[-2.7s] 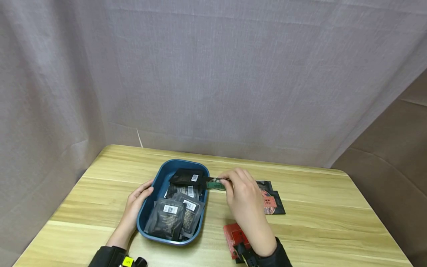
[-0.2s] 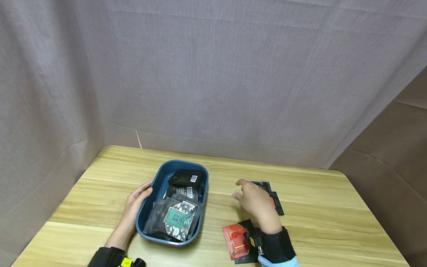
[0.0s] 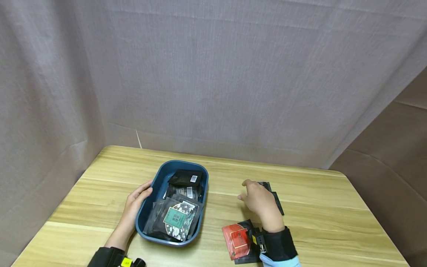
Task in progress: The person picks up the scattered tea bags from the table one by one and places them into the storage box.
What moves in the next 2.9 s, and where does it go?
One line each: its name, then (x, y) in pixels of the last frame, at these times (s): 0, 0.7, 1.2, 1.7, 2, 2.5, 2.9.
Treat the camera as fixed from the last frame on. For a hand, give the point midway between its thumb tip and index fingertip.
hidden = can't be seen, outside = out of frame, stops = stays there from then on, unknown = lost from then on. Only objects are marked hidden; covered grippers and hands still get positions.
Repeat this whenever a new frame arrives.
pink and black tea bag: (278, 202) (262, 201) (262, 199) (260, 199) (258, 193) (241, 179) (211, 180)
right hand: (248, 190) (266, 195) (265, 196) (265, 195) (263, 190) (244, 176) (215, 178)

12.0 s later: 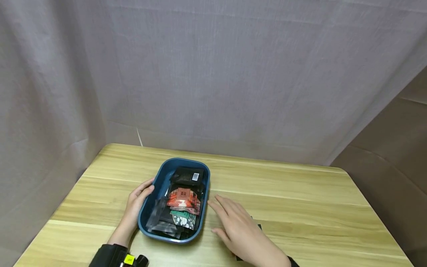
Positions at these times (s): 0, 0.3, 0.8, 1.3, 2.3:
red and black tea bag: hidden (235, 237) (240, 236) (239, 232) (200, 192)

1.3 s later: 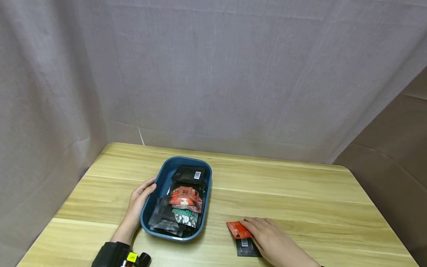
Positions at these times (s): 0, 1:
red and black tea bag: (241, 230) (202, 190)
right hand: (251, 227) (219, 189)

